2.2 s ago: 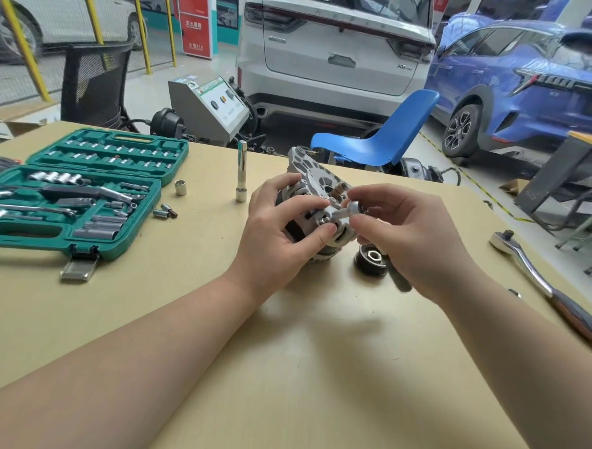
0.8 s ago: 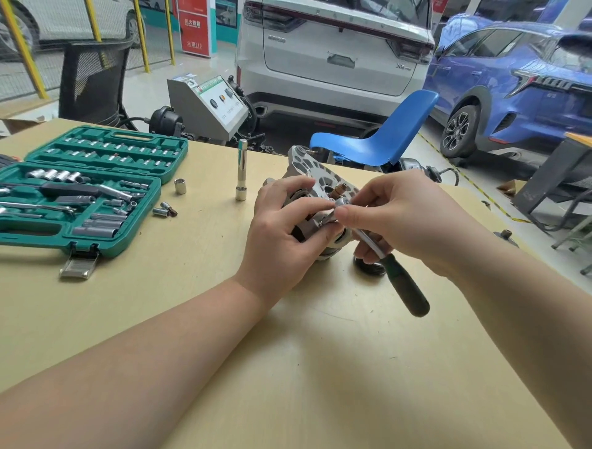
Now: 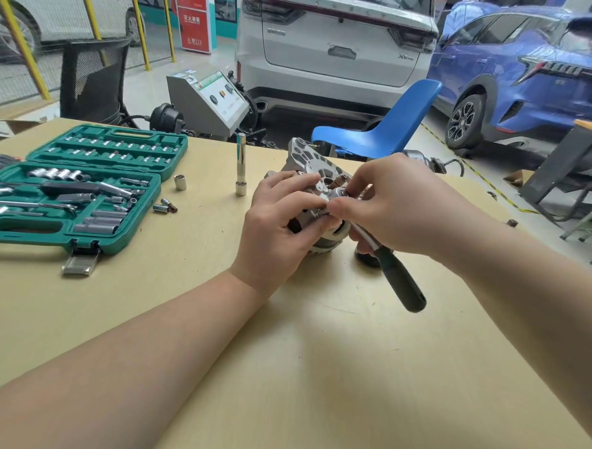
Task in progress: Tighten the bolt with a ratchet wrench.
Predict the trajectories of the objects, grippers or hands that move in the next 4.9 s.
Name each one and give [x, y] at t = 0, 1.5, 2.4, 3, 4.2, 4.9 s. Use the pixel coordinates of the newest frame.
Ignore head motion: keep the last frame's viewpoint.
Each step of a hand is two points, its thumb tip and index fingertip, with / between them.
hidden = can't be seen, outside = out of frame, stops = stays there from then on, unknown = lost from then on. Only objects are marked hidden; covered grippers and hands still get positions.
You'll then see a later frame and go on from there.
small ratchet wrench with dark green handle: [378, 250] [379, 240] [370, 245] [372, 243] [356, 194] [349, 200]
right hand: [327, 198]/[343, 208] [323, 195]/[344, 194] [322, 194]/[342, 201] [321, 201]/[341, 198] [335, 207]/[330, 189] [341, 209]/[337, 194]

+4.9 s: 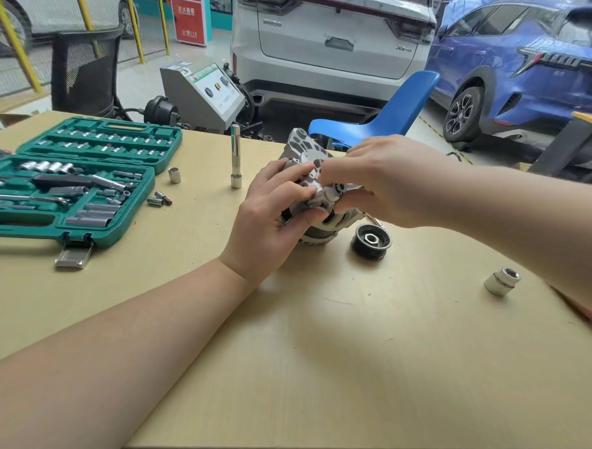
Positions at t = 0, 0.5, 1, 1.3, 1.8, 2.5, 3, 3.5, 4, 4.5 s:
small ratchet wrench with dark green handle: [344, 190] [333, 184] [372, 226] [334, 183] [368, 232] [371, 226] [338, 182] [378, 226] [395, 232] [334, 191]
right hand: [336, 200]/[332, 185] [328, 200]/[313, 181] [315, 195]/[337, 188] [333, 192]/[329, 180] [311, 188]/[337, 192] [310, 194]/[337, 197] [325, 196]/[324, 178] [314, 195]/[340, 190] [314, 190]/[338, 187] [331, 201]/[343, 180]

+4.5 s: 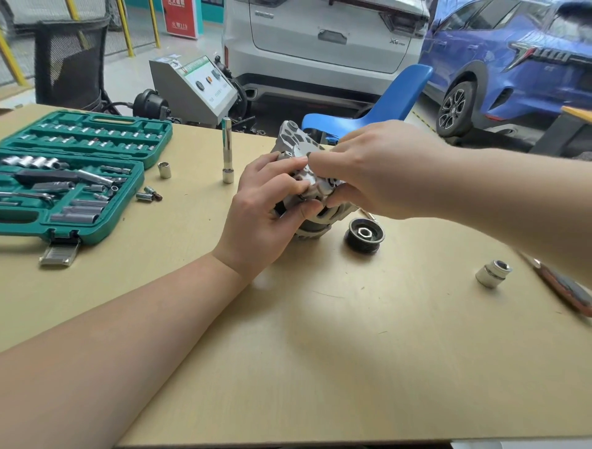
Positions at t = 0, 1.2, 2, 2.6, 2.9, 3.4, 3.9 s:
small ratchet wrench with dark green handle: [327, 184] [320, 176] [321, 180] [324, 182] [316, 175] [324, 178] [355, 226]
right hand: [323, 194]/[335, 173] [317, 188]/[328, 174] [319, 198]/[337, 176] [325, 192]/[325, 176] [313, 187]/[331, 167] [322, 190]/[327, 169] [293, 179]/[324, 190]

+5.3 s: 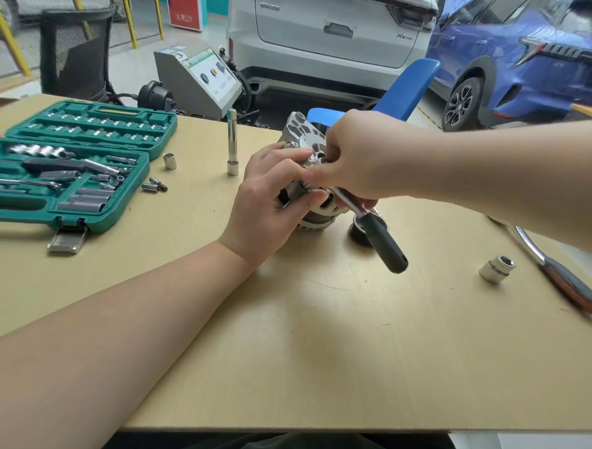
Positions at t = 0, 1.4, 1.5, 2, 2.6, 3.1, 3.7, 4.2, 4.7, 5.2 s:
small ratchet wrench with dark green handle: [362, 214] [352, 215] [355, 215] [364, 204] [347, 222] [345, 224] [355, 223] [341, 227] [318, 205] [287, 116]
right hand: [302, 176]/[337, 175] [300, 164]/[320, 181] [302, 167]/[327, 180] [352, 178]/[306, 170] [339, 183]/[323, 187] [339, 185]/[324, 186] [331, 180]/[317, 171] [328, 180]/[316, 170] [320, 172]/[331, 169] [285, 140]/[320, 166]

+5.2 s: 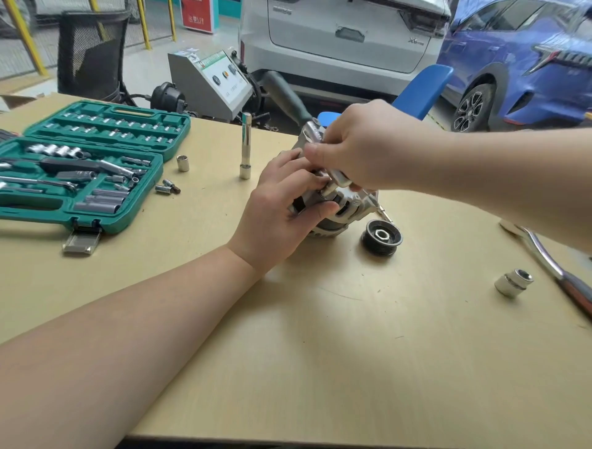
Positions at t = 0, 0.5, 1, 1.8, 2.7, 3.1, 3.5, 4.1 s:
small ratchet wrench with dark green handle: [306, 123] [342, 226] [320, 191] [347, 235] [343, 247] [358, 228] [359, 229] [294, 149]
left hand: [326, 202]/[316, 187] [324, 200]/[317, 198] [326, 202]/[320, 176] [322, 201]/[317, 195] [325, 202]/[320, 177] [327, 205]/[319, 174] [327, 203]/[323, 185] [329, 198]/[319, 190]
right hand: [304, 147]/[338, 174] [339, 201]/[340, 184] [330, 181]/[345, 178] [356, 184]/[349, 191] [350, 201]/[338, 195] [358, 186]/[338, 180] [352, 180]/[334, 181] [308, 170]/[330, 173]

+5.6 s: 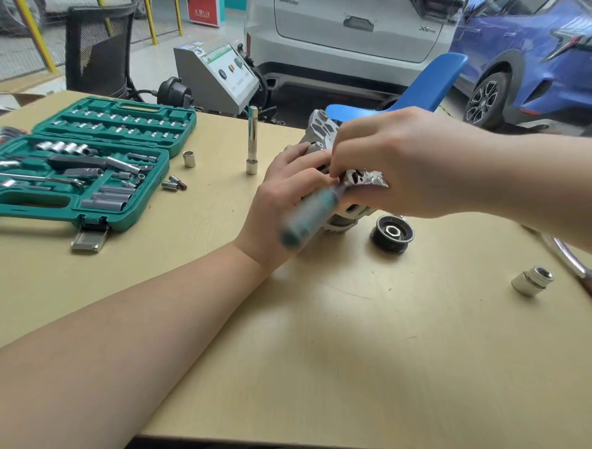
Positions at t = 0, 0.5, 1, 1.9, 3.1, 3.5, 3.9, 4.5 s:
small ratchet wrench with dark green handle: [329, 197] [319, 173] [331, 208] [311, 125] [357, 226] [325, 183] [314, 121] [326, 161]
right hand: [337, 191]/[340, 180] [331, 180]/[335, 173] [340, 199]/[342, 184] [323, 172]/[347, 172] [349, 199]/[346, 189] [335, 183]/[338, 172] [319, 164]/[348, 167] [341, 183]/[363, 185]

